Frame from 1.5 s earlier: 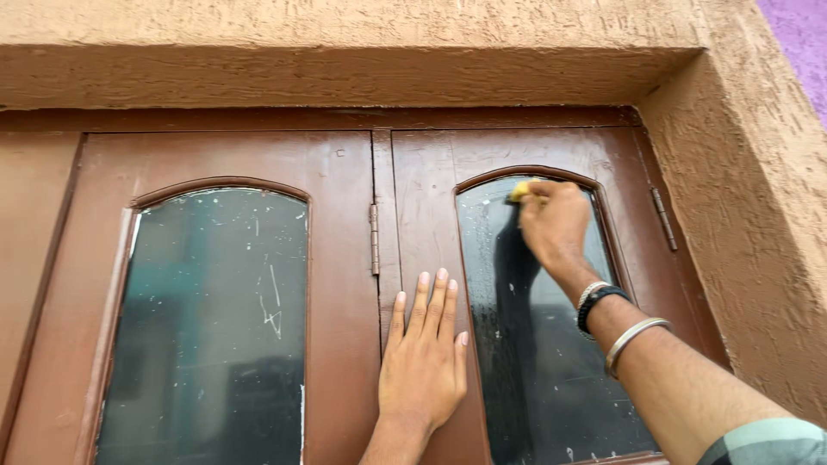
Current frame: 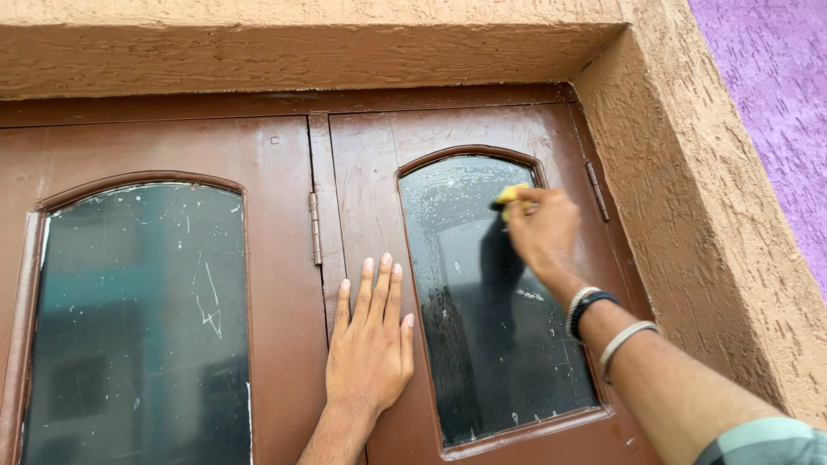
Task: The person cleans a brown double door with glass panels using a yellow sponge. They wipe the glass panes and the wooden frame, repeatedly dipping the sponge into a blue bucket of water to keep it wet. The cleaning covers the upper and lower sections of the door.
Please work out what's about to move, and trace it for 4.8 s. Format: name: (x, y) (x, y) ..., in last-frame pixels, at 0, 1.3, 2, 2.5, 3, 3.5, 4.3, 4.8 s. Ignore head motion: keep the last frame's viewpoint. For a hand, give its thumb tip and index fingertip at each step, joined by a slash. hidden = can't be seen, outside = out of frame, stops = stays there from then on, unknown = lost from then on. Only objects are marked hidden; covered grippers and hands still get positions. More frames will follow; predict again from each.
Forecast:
yellow sponge: (513, 198) (447, 253) (432, 266) (516, 241) (495, 267) (443, 313) (455, 333) (569, 326)
right hand: (516, 198)/(522, 190) (455, 258)/(454, 246) (435, 277)/(434, 268) (519, 246)/(525, 241) (503, 276)/(507, 267) (447, 325)/(450, 317) (458, 348)/(463, 337) (573, 331)/(579, 325)

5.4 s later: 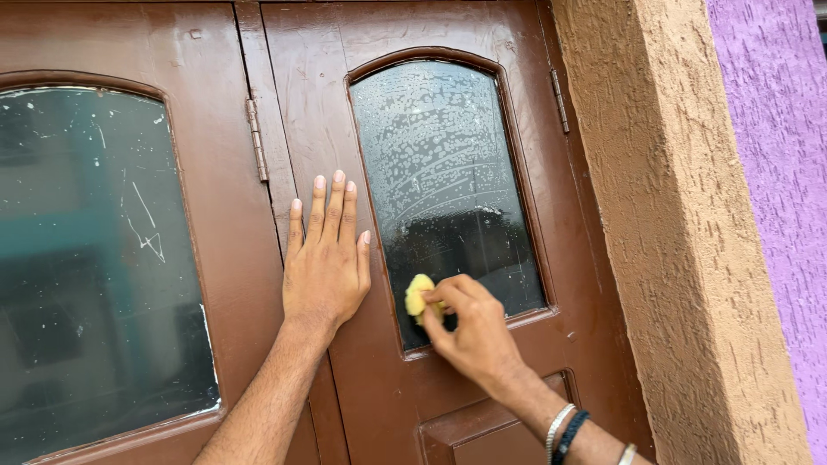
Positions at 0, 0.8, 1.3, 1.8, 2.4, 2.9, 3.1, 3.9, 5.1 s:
yellow sponge: (420, 297) (411, 335) (513, 302) (518, 226) (482, 76) (447, 66) (381, 59) (401, 305) (425, 451)
left hand: (363, 235)/(349, 185) (361, 236)/(347, 187) (362, 236)/(349, 189) (364, 239)/(344, 188) (341, 134)/(322, 82) (341, 138)/(321, 87) (340, 139)/(319, 91) (370, 233)/(349, 184) outside/(422, 442)
right hand: (429, 306)/(428, 296) (435, 347)/(420, 341) (533, 308)/(521, 302) (523, 229)/(525, 218) (491, 73)/(485, 78) (461, 67)/(455, 66) (387, 64)/(386, 61) (412, 308)/(401, 306) (440, 463)/(432, 430)

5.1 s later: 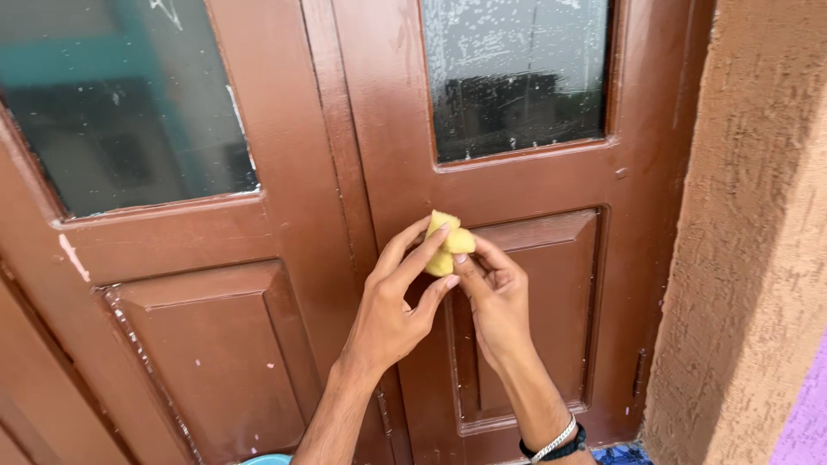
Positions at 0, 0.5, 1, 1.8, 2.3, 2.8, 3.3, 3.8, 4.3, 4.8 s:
yellow sponge: (446, 242) (320, 254) (353, 280) (348, 230) (349, 218) (340, 216) (342, 205) (320, 73) (305, 1) (314, 71)
left hand: (451, 279)/(444, 228) (324, 284)/(321, 246) (365, 308)/(355, 282) (356, 250)/(354, 231) (349, 242)/(351, 220) (349, 228)/(342, 208) (348, 222)/(344, 204) (327, 103)/(323, 83) (314, 26)/(303, 4) (324, 99)/(316, 77)
right hand: (458, 255)/(454, 231) (392, 275)/(390, 242) (401, 277)/(399, 245) (402, 274)/(401, 241) (397, 270)/(395, 237) (382, 162)/(374, 113) (385, 163)/(376, 115) (386, 160)/(376, 111) (384, 163)/(375, 114) (354, 1)/outside

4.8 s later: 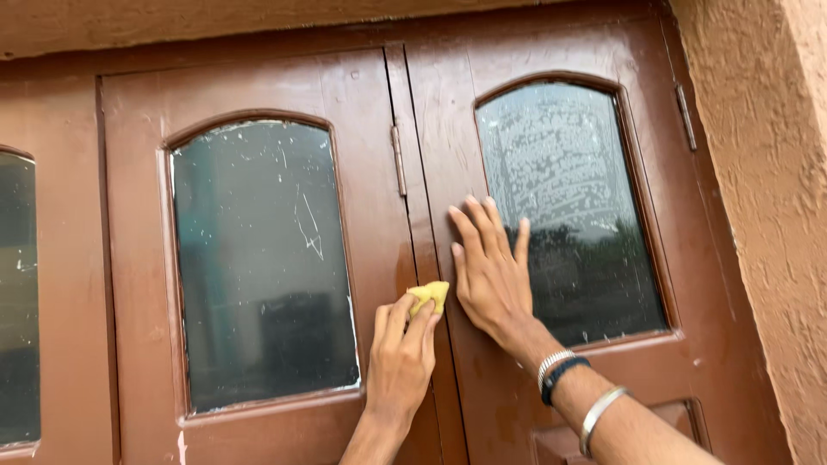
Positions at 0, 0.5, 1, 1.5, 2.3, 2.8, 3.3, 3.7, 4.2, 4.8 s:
yellow sponge: (429, 297) (427, 191) (420, 186) (420, 182) (416, 155) (428, 240) (443, 329) (453, 408) outside outside
left hand: (436, 318)/(430, 301) (427, 202)/(423, 190) (420, 202)/(417, 189) (420, 198)/(417, 188) (413, 170)/(412, 165) (429, 257)/(425, 248) (446, 348)/(441, 334) (458, 433)/(454, 418) outside outside
right hand: (459, 248)/(457, 212) (453, 220)/(450, 183) (453, 218)/(450, 181) (456, 218)/(452, 181) (455, 221)/(451, 186) (454, 224)/(450, 190) (463, 278)/(466, 238) (474, 407)/(474, 363) (485, 452)/(479, 409) outside/(485, 452)

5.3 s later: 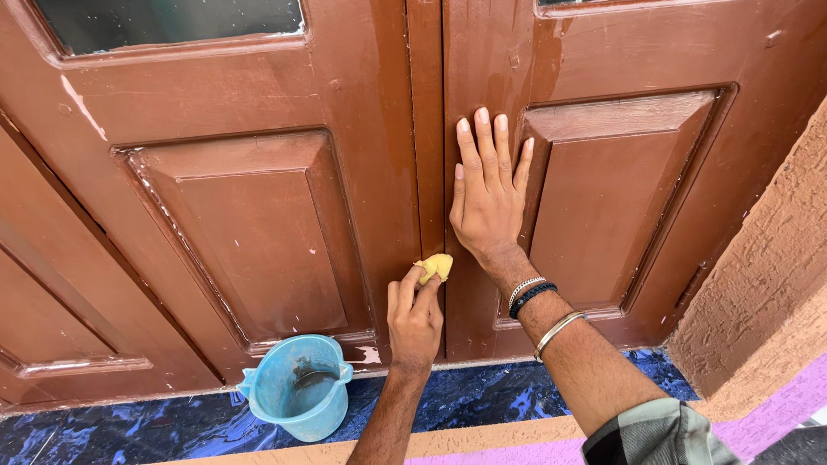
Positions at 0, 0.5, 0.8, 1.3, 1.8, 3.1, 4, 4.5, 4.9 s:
yellow sponge: (434, 269) (435, 276) (430, 278) (431, 311) (428, 316) (422, 324) (425, 328) (428, 337) (427, 359)
left hand: (431, 291)/(435, 276) (430, 298)/(435, 281) (427, 299)/(431, 285) (424, 328)/(430, 315) (407, 343)/(407, 313) (404, 349)/(405, 315) (413, 352)/(399, 313) (403, 360)/(386, 314) (402, 370)/(391, 316)
right hand: (464, 164)/(466, 124) (463, 164)/(465, 124) (462, 167)/(464, 125) (454, 298)/(464, 268) (414, 330)/(440, 321) (421, 339)/(422, 316) (424, 342)/(427, 324) (427, 351)/(432, 337) (425, 367)/(432, 357)

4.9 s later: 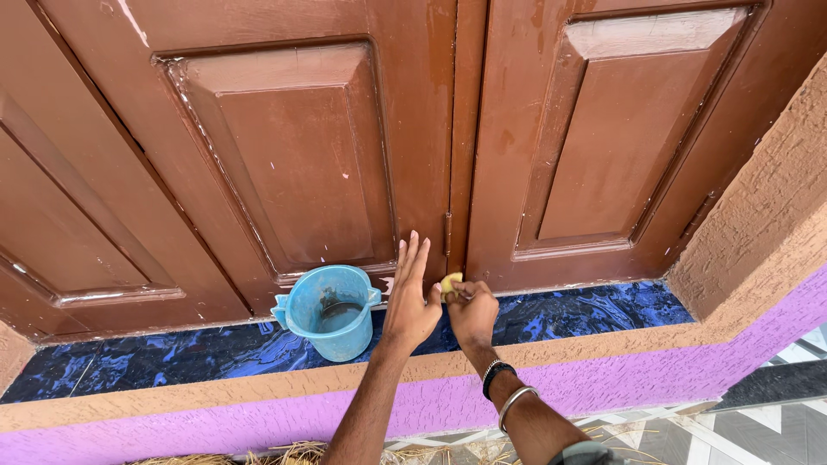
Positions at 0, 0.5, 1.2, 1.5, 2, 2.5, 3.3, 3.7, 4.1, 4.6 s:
yellow sponge: (451, 285) (454, 268) (454, 270) (450, 280) (470, 153) outside outside outside outside hidden
left hand: (434, 287)/(424, 238) (440, 288)/(432, 239) (439, 293)/(430, 244) (442, 282)/(429, 234) (435, 194)/(439, 140) outside outside outside outside unknown
right hand: (449, 292)/(455, 283) (452, 279)/(456, 269) (451, 281)/(454, 272) (452, 290)/(450, 282) (474, 178)/(471, 161) outside outside outside outside unknown

